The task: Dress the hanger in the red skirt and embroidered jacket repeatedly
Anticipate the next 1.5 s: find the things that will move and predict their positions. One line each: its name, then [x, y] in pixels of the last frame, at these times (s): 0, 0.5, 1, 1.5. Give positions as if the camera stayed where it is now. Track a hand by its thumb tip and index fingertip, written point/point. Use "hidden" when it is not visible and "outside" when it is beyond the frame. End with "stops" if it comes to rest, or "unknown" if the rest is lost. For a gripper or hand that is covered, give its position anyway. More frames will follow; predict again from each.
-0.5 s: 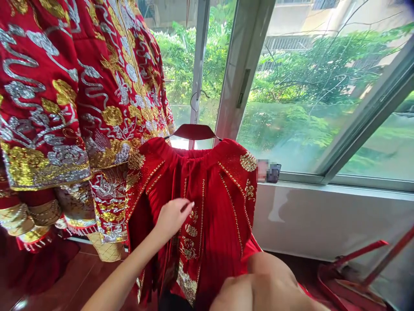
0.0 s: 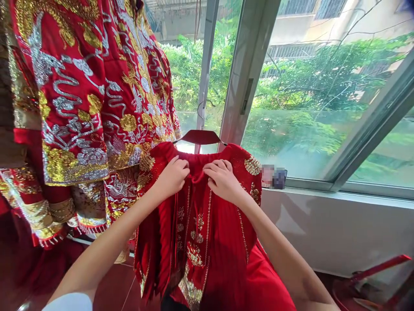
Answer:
left hand: [185, 178]/[189, 178] [190, 185]/[194, 181] [191, 184]/[190, 190] [171, 158]/[162, 151]
right hand: [210, 176]/[200, 174] [195, 196]/[190, 194] [196, 196]/[194, 205] [234, 195]/[235, 193]

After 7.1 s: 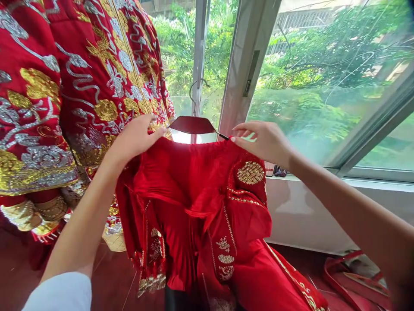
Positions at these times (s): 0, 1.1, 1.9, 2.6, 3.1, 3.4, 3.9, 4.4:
red pleated skirt with gold embroidery: [199, 212] hidden [198, 212] [203, 206] [209, 208] [203, 207] [199, 206] [202, 215]
right hand: [234, 138]/[232, 134] [186, 131]/[196, 135] [232, 131]/[243, 144] [231, 126]/[244, 140] [261, 133]/[253, 149] [261, 158]/[260, 152] [247, 182]/[243, 177] [255, 152]/[248, 143]

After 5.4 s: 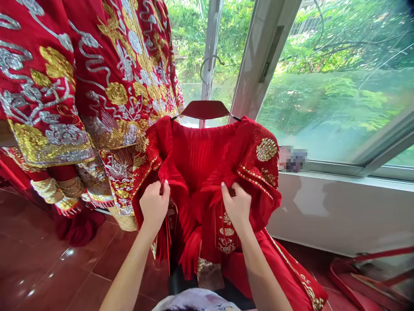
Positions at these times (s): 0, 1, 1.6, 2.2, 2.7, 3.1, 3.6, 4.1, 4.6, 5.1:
red pleated skirt with gold embroidery: [206, 194] [207, 189] [210, 186] [208, 187] [204, 186] [210, 185] [211, 184] [208, 181] [208, 180] [208, 178]
left hand: [165, 186]/[163, 195] [193, 210]/[189, 207] [189, 212]/[192, 212] [189, 226]/[191, 225] [186, 215]/[186, 216] [187, 213]/[192, 216] [188, 204]/[191, 206] [193, 200]/[197, 201] [197, 183]/[193, 183] [199, 176]/[197, 183]
right hand: [225, 186]/[230, 197] [211, 195]/[212, 205] [192, 211]/[192, 209] [192, 218]/[193, 223] [189, 208]/[187, 213] [191, 208]/[190, 215] [195, 192]/[191, 199] [194, 182]/[189, 187] [204, 182]/[201, 192] [207, 188]/[204, 181]

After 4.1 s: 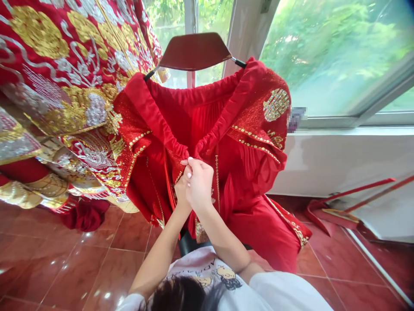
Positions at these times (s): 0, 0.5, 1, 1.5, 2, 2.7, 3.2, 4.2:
left hand: [190, 178]/[194, 178] [193, 160]/[188, 161] [194, 151]/[191, 159] [185, 182]/[188, 188] [196, 188]/[195, 195] [188, 179]/[192, 175] [192, 170]/[181, 165] [186, 179]/[187, 178]
right hand: [189, 159]/[183, 167] [201, 157]/[198, 168] [205, 164]/[200, 156] [191, 165]/[190, 169] [187, 176]/[188, 176] [192, 178]/[190, 180] [191, 182]/[190, 186] [189, 179]/[194, 188]

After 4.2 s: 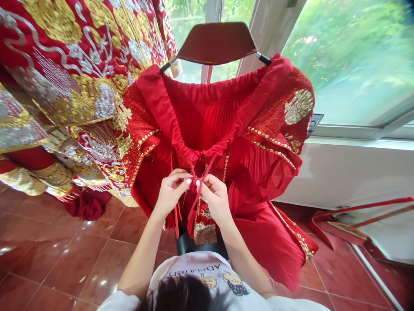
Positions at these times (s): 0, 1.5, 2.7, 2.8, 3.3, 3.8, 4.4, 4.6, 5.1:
red pleated skirt with gold embroidery: [213, 157] [215, 157] [224, 163] [221, 164] [216, 170] [214, 170] stops
left hand: [192, 180]/[193, 178] [162, 184]/[155, 180] [123, 126]/[120, 140] [111, 124]/[112, 137] [172, 115]/[163, 108] [185, 135]/[182, 136] [162, 109]/[157, 113] [162, 118]/[162, 122] [209, 103]/[203, 112]
right hand: [196, 181]/[200, 190] [195, 187]/[193, 186] [300, 115]/[305, 87] [288, 111]/[290, 91] [218, 128]/[211, 103] [220, 124]/[202, 115] [245, 112]/[239, 96] [239, 122]/[234, 82] [216, 98]/[229, 37]

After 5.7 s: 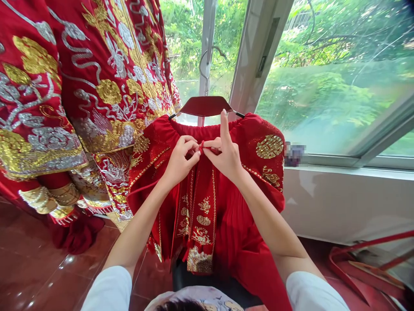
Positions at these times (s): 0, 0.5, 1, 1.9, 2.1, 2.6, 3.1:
left hand: [199, 152]/[199, 155] [184, 153]/[187, 158] [193, 152]/[180, 153] [190, 152]/[179, 153] [191, 154]/[180, 154] [188, 156]/[179, 155] [165, 123]/[162, 123]
right hand: [203, 147]/[203, 118] [213, 151]/[214, 123] [221, 152]/[206, 140] [221, 146]/[218, 136] [224, 145]/[219, 139] [234, 150]/[224, 139] [243, 125]/[241, 108]

